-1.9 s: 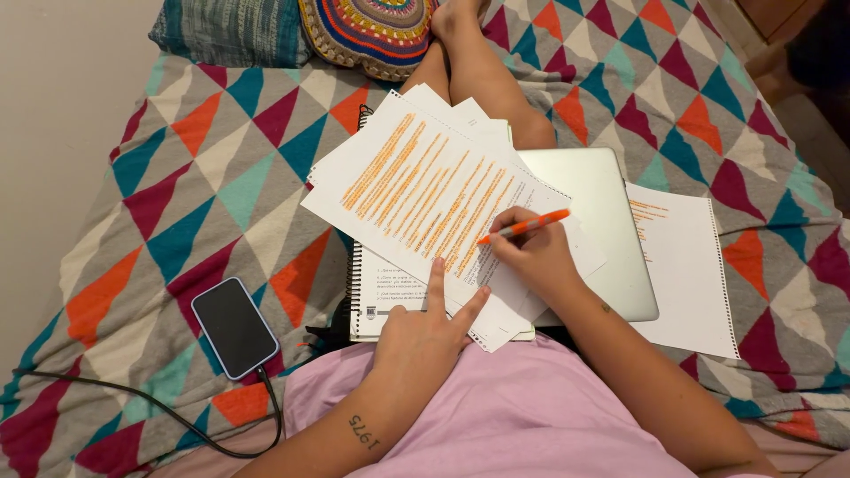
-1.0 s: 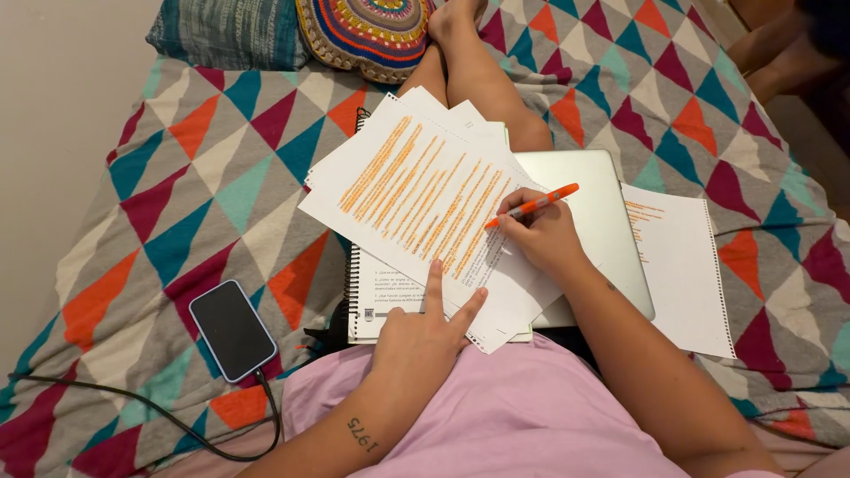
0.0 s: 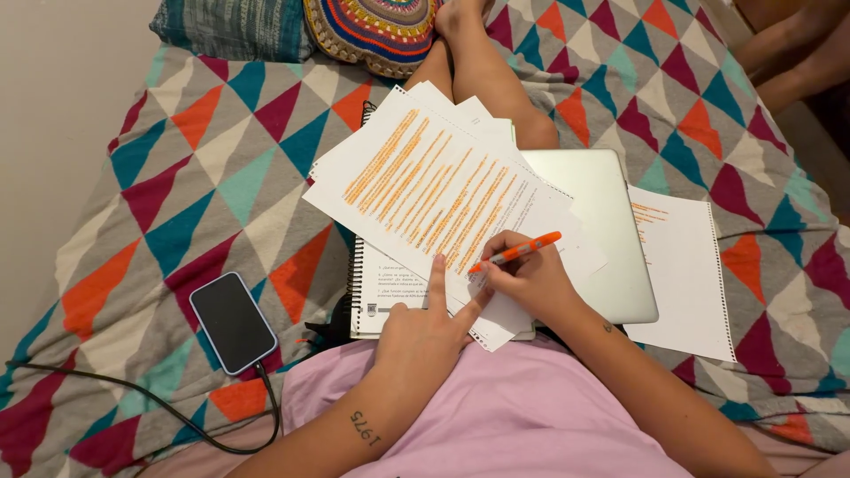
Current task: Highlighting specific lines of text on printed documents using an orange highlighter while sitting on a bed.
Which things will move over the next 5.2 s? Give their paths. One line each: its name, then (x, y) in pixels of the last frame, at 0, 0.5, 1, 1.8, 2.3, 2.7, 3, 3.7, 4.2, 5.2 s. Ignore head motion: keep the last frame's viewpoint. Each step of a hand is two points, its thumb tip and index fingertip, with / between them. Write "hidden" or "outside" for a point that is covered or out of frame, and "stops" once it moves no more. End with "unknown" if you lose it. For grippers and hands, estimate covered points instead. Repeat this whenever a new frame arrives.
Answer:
orange highlighter: (517, 252) (529, 232) (542, 215) (567, 189) (562, 187) (561, 188) (572, 171) (564, 194) (515, 259) (541, 216)
right hand: (485, 267)/(486, 266) (496, 244)/(496, 244) (508, 225)/(509, 226) (534, 195)/(531, 197) (529, 194)/(527, 195) (528, 194)/(526, 195) (541, 175)/(538, 176) (534, 204)/(526, 199) (487, 277)/(482, 275) (510, 228)/(510, 228)

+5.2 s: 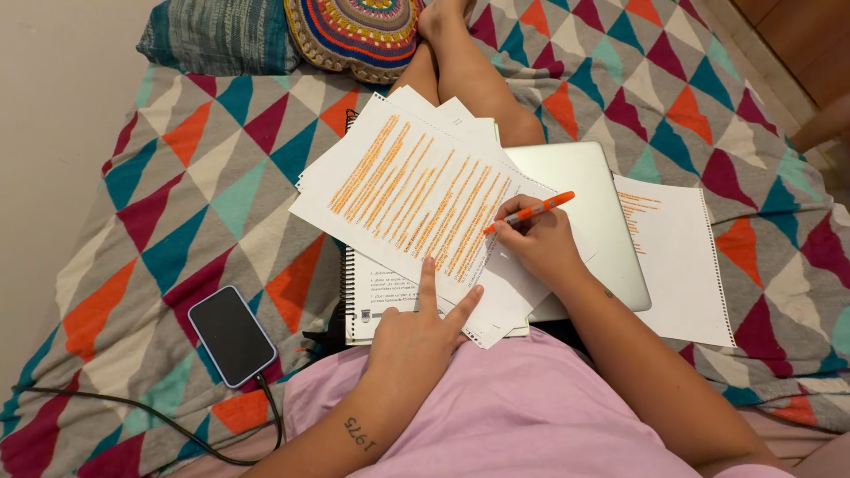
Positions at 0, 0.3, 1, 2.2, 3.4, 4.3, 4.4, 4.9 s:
orange highlighter: (530, 212) (542, 201) (546, 188) (572, 173) (523, 238) (536, 220) (528, 225) (542, 211)
left hand: (465, 336)/(477, 287) (465, 336)/(477, 287) (464, 337)/(477, 287) (447, 330)/(482, 290) (458, 332)/(482, 288) stops
right hand: (499, 226)/(499, 226) (509, 214)/(509, 213) (515, 199)/(513, 201) (540, 178)/(536, 178) (491, 252)/(491, 251) (501, 231)/(503, 232) (498, 238)/(498, 237) (511, 221)/(509, 221)

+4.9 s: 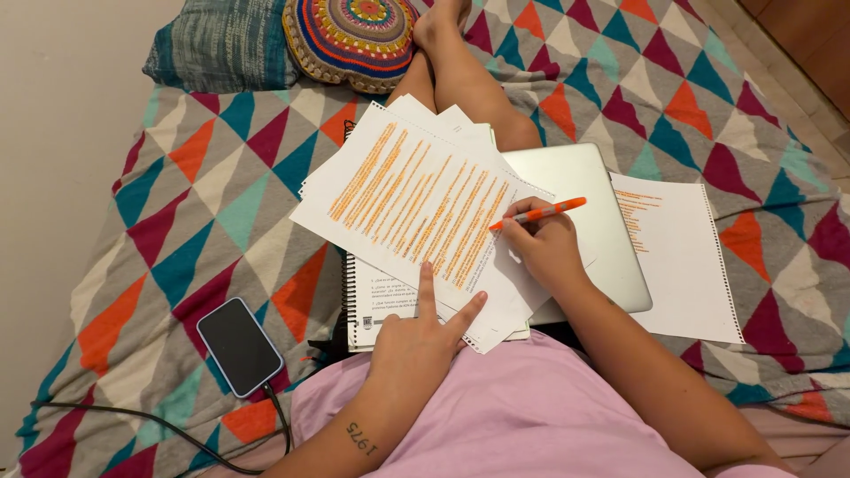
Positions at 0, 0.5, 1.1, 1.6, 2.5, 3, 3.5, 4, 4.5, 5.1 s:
orange highlighter: (538, 214) (520, 265) (510, 266) (498, 265) (517, 233) (525, 209) (543, 188) (537, 183) (539, 178) (545, 227)
left hand: (462, 339)/(481, 294) (451, 332)/(486, 294) (446, 334)/(470, 290) stops
right hand: (508, 225)/(506, 225) (491, 284)/(488, 278) (480, 279)/(480, 277) (470, 285)/(469, 280) (487, 248)/(486, 248) (496, 223)/(495, 221) (510, 197)/(509, 199) (507, 193)/(506, 195) (506, 189)/(508, 191) (512, 239)/(510, 233)

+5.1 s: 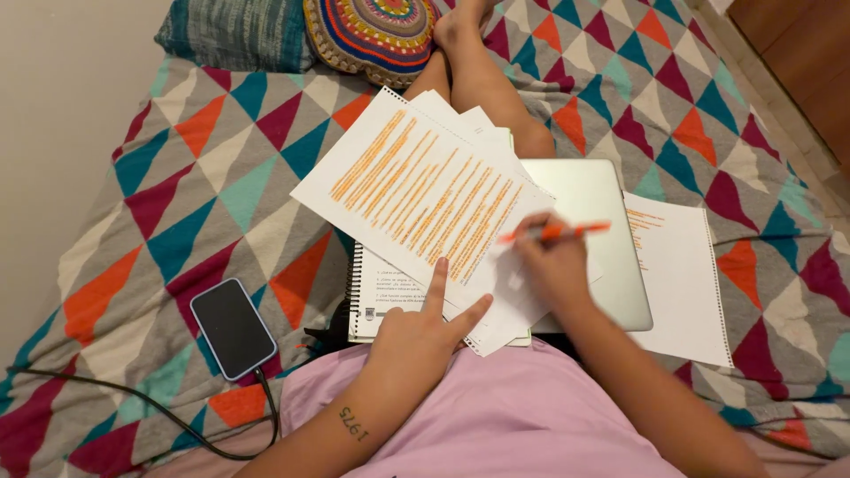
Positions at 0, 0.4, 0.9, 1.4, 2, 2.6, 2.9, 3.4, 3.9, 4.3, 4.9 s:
orange highlighter: (555, 232) (527, 286) (524, 275) (506, 283) (529, 260) (549, 245) (579, 233) (560, 236) (549, 242) (545, 243) (536, 238)
sheet covered in orange highlighted lines: (422, 206) (426, 206) (437, 203) (442, 198) (445, 197) (444, 198) (446, 198) (446, 199) (429, 204) (423, 210) (419, 211)
left hand: (442, 333)/(486, 298) (444, 333)/(487, 299) (448, 332)/(483, 304) (439, 326)/(469, 311) (446, 329)/(481, 304) (448, 328)/(483, 304) (448, 329)/(482, 305) (449, 330)/(480, 306) (440, 333)/(462, 313) (443, 331)/(475, 295) (441, 331)/(473, 297)
right hand: (521, 242)/(519, 235) (494, 291)/(498, 290) (492, 281)/(498, 278) (475, 291)/(473, 288) (497, 267)/(497, 265) (512, 249)/(516, 250) (542, 232)/(540, 232) (522, 241)/(525, 241) (516, 249)/(515, 248) (509, 250)/(513, 251) (505, 247)/(505, 246)

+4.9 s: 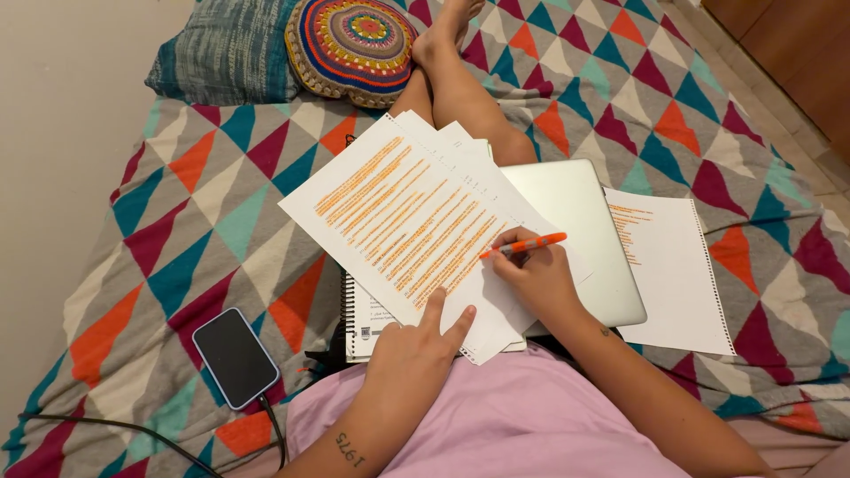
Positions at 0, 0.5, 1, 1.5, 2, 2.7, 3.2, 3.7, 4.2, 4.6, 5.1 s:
orange highlighter: (525, 246) (548, 235) (545, 233) (539, 237) (593, 243) (514, 269) (730, 240) (722, 311) (524, 274) (564, 276) (719, 252)
sheet covered in orange highlighted lines: (409, 227) (411, 226) (413, 225) (414, 224) (423, 224) (407, 196) (641, 144) (676, 248) (636, 265) stops
printed sheet with mostly unmarked text: hidden hidden hidden hidden hidden (452, 285) (432, 242) (434, 229) (427, 239) (446, 234) (493, 249)
left hand: (438, 344)/(468, 308) (437, 342)/(468, 307) (438, 343)/(468, 308) (440, 344)/(468, 308) (425, 343)/(456, 310) (424, 250)/(424, 254) (472, 367)/(465, 317) (469, 341)/(467, 313) (484, 357)/(494, 332) (473, 346)/(469, 316) (525, 350)/(524, 326)
right hand: (495, 257)/(495, 256) (513, 239)/(514, 240) (508, 239)/(511, 240) (503, 242)/(506, 244) (571, 218)/(559, 210) (495, 265)/(490, 238) (709, 208)/(729, 209) (692, 309)/(741, 297) (496, 288)/(495, 254) (539, 277)/(533, 250) (743, 258)/(710, 205)

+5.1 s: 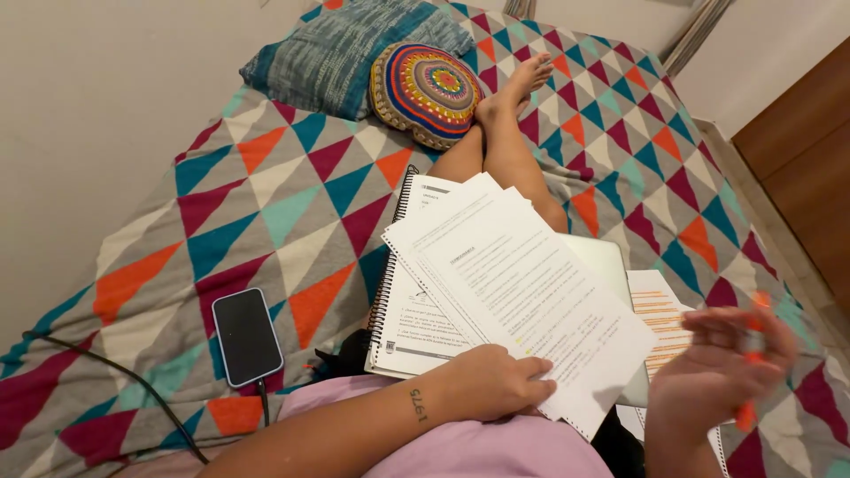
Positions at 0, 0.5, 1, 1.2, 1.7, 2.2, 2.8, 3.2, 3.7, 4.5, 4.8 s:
orange highlighter: (753, 358) (604, 300) (513, 264) (508, 268) (522, 260) (507, 267) (523, 267) (583, 246) (519, 271) (515, 272) (537, 257)
printed sheet with mostly unmarked text: (531, 303) (532, 299) (557, 311) (556, 303) stops
left hand: (542, 406)/(544, 384) (517, 414)/(504, 328) (502, 407)/(497, 336) (506, 393)/(489, 329) (506, 383)/(478, 318) (505, 381)/(478, 317) (504, 381)/(479, 316) (505, 377)/(480, 320) (507, 390)/(491, 322) stops
right hand: (779, 368)/(748, 315) (565, 297)/(557, 284) (483, 269)/(492, 274) (480, 272)/(486, 278) (494, 262)/(499, 270) (479, 272)/(482, 275) (494, 273)/(497, 277) (558, 242)/(557, 244) (492, 282)/(493, 281) (488, 284)/(489, 281) (507, 266)/(509, 263)

